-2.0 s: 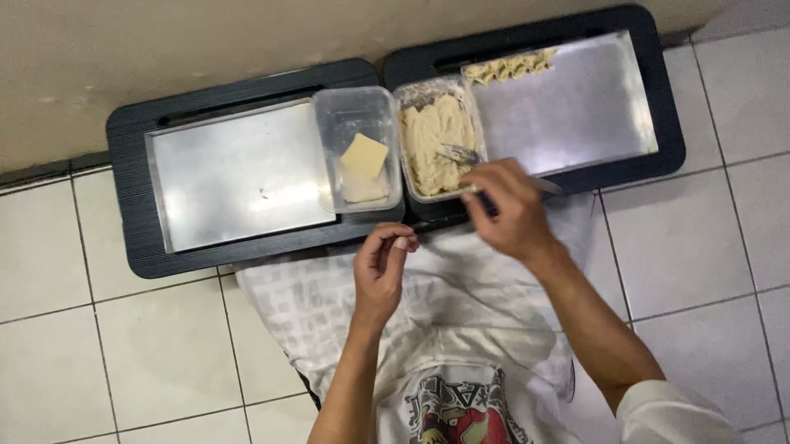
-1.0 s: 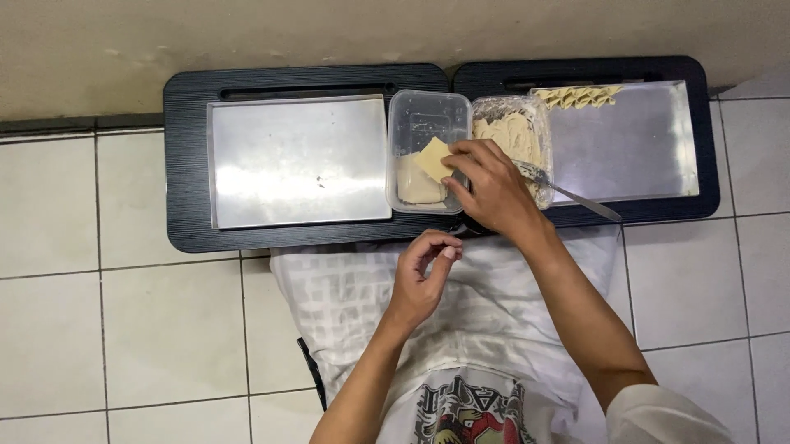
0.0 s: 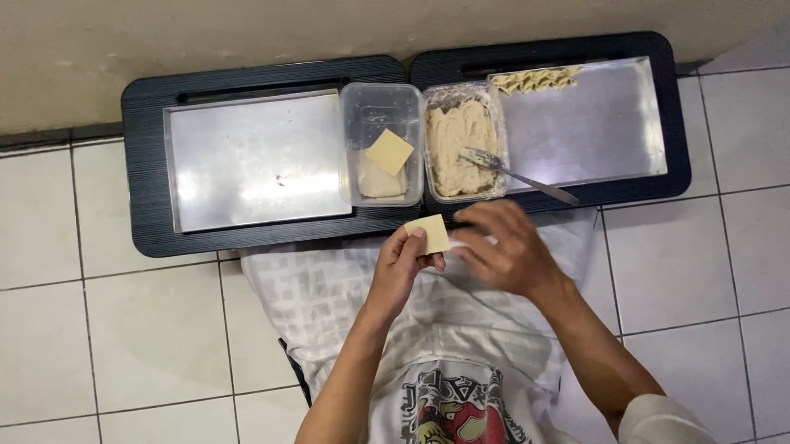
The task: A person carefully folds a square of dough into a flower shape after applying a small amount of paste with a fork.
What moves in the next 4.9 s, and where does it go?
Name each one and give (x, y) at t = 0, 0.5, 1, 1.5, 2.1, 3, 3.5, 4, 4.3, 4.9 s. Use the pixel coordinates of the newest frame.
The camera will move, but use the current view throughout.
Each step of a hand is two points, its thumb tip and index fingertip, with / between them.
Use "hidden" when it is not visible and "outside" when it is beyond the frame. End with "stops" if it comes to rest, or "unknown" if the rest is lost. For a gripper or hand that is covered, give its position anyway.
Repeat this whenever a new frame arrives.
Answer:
metal fork: (520, 176) (514, 176) (522, 170) (513, 181) (532, 183) (554, 187) (546, 194) (545, 184) (528, 180) (516, 159)
pale yellow dough square: (428, 234) (445, 236) stops
left hand: (417, 229)/(439, 229) (431, 232)/(448, 227) (438, 232)/(457, 223) (438, 226)/(454, 218) (439, 229)/(456, 220) (438, 232)/(453, 218) (439, 233)/(454, 217) (439, 233)/(454, 218) (438, 228)/(456, 218) (440, 229)/(459, 223)
right hand: (454, 246)/(457, 234) (520, 184)/(517, 164) (535, 174)/(536, 177) (525, 180)/(526, 186) (563, 187)/(559, 193) (586, 178)/(592, 184) (571, 182)/(583, 191) (568, 175)/(586, 182) (548, 175)/(553, 177) (543, 156)/(537, 165)

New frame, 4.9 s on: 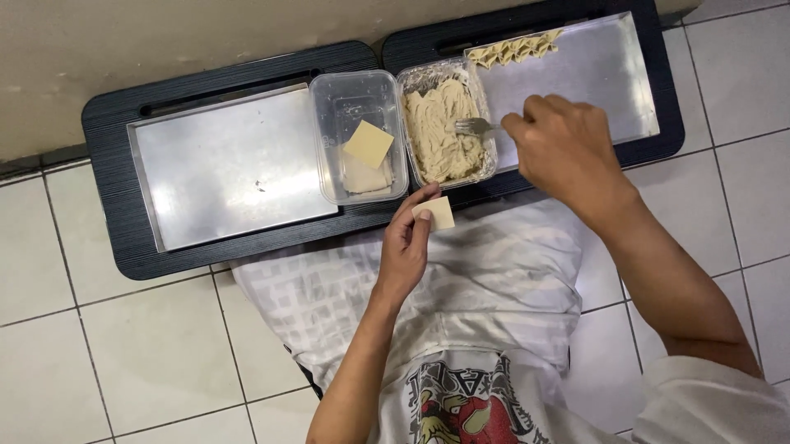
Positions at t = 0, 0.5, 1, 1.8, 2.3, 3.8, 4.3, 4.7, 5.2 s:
metal fork: (495, 127) (475, 150) (504, 158) (521, 151) (517, 147) (514, 122) (526, 142) (532, 131) (510, 140)
right hand: (524, 122)/(518, 132) (502, 152)/(491, 157) (545, 152)/(526, 161) (561, 156)/(544, 160) (553, 152)/(533, 153) (557, 128)/(534, 132) (555, 140)/(547, 147) (561, 132)/(557, 128) (544, 143)/(536, 148)

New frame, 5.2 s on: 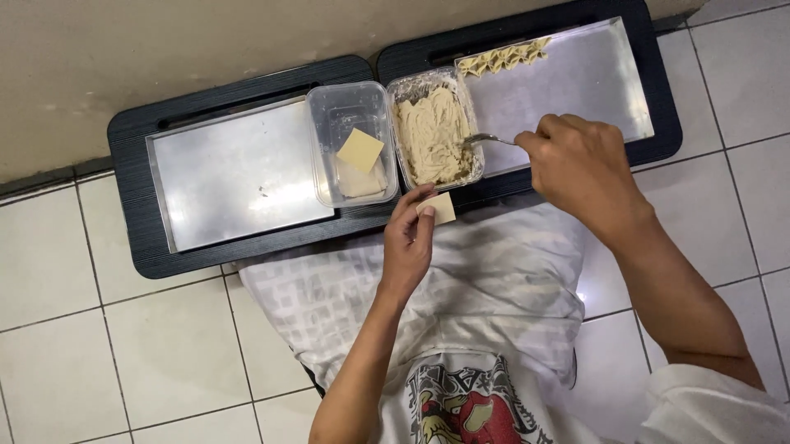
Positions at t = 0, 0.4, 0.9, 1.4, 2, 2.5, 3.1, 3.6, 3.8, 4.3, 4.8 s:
metal fork: (504, 141) (490, 153) (478, 135) (499, 140) (484, 137) (481, 106) (491, 125) (485, 115) (490, 126) (501, 121) (494, 125)
right hand: (537, 142)/(529, 147) (517, 154)/(506, 156) (510, 132)/(494, 136) (534, 137)/(516, 141) (523, 135)/(497, 137) (513, 109)/(492, 110) (525, 130)/(509, 132) (513, 126)/(502, 128) (518, 137)/(512, 140) (531, 130)/(517, 129) (523, 131)/(510, 132)

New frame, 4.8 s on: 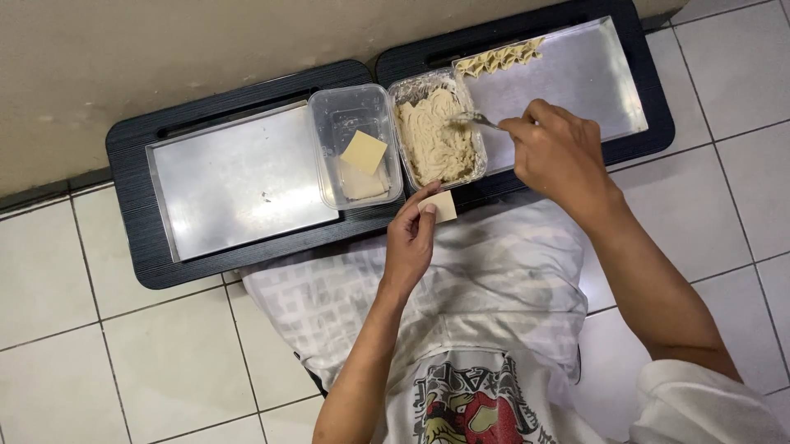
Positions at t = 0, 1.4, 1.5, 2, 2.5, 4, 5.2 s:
metal fork: (492, 125) (465, 134) (472, 138) (494, 116) (484, 112) (510, 130) (483, 181)
pale yellow dough square: (438, 207) (439, 208) (438, 208) (438, 211) (440, 211) (440, 212) (413, 200)
left hand: (432, 205)/(446, 196) (431, 205)/(446, 196) (431, 206)/(445, 197) (431, 207)/(444, 197) (431, 209)/(447, 198) (431, 210)/(447, 208) (401, 206)/(411, 240)
right hand: (521, 130)/(508, 131) (496, 143)/(478, 142) (502, 143)/(482, 143) (524, 121)/(511, 123) (510, 118)/(502, 122) (533, 125)/(525, 133) (551, 179)/(511, 179)

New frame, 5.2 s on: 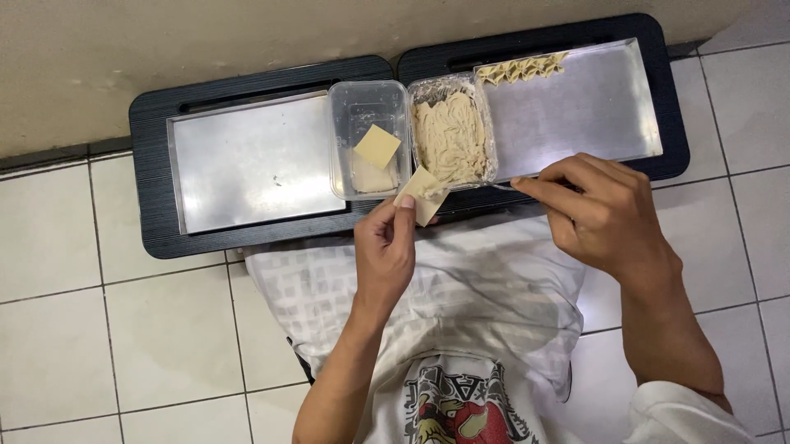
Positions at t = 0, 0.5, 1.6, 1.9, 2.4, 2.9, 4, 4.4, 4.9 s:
metal fork: (491, 184) (498, 194) (491, 201) (489, 205) (488, 205) (483, 200) (481, 189) (486, 187) (484, 194)
left hand: (409, 201)/(416, 235) (414, 207)/(428, 215) (407, 209)/(416, 205) (411, 208)/(414, 195) (402, 207)/(413, 212) (388, 205)/(408, 198) (392, 196)/(418, 197) (394, 198)/(420, 203) (399, 204)/(417, 210)
right hand: (559, 188)/(519, 185) (562, 203)/(515, 187) (550, 209)/(508, 193) (547, 224)/(506, 198) (537, 232)/(503, 197) (533, 219)/(506, 198) (539, 213)/(501, 190) (541, 214)/(499, 186) (545, 208)/(502, 187)

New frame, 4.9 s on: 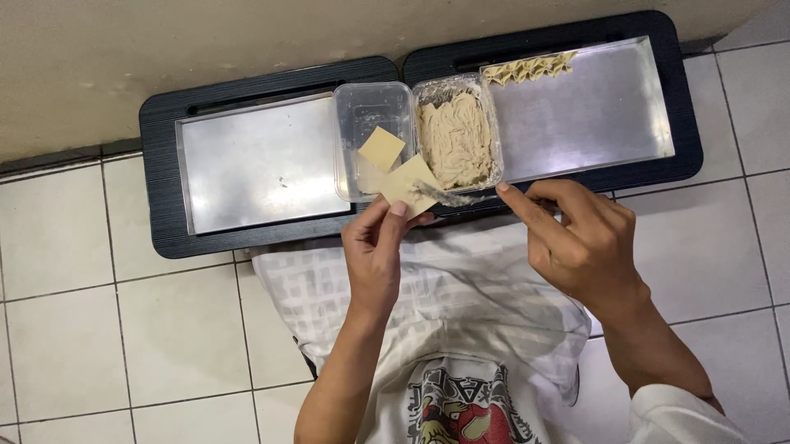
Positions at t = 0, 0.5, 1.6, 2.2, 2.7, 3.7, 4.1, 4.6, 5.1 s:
metal fork: (486, 195) (489, 190) (493, 186) (499, 185) (499, 196) (533, 153) (504, 132) (501, 133) (513, 135)
pale yellow dough square: (411, 186) (407, 188) (419, 190) (417, 189) (422, 194) (432, 213) (445, 213) stops
left hand: (400, 205)/(418, 212) (395, 203)/(415, 232) (399, 197)/(426, 199) (397, 202)/(407, 236) (399, 202)/(418, 209) (415, 213)/(433, 210) (429, 214)/(446, 209) stops
right hand: (549, 209)/(504, 188) (552, 196)/(504, 185) (555, 202)/(511, 186) (558, 194)/(515, 183) (567, 196)/(520, 184) (558, 157)/(544, 156) (527, 133)/(518, 145) (527, 133)/(513, 138) (535, 134)/(524, 139)

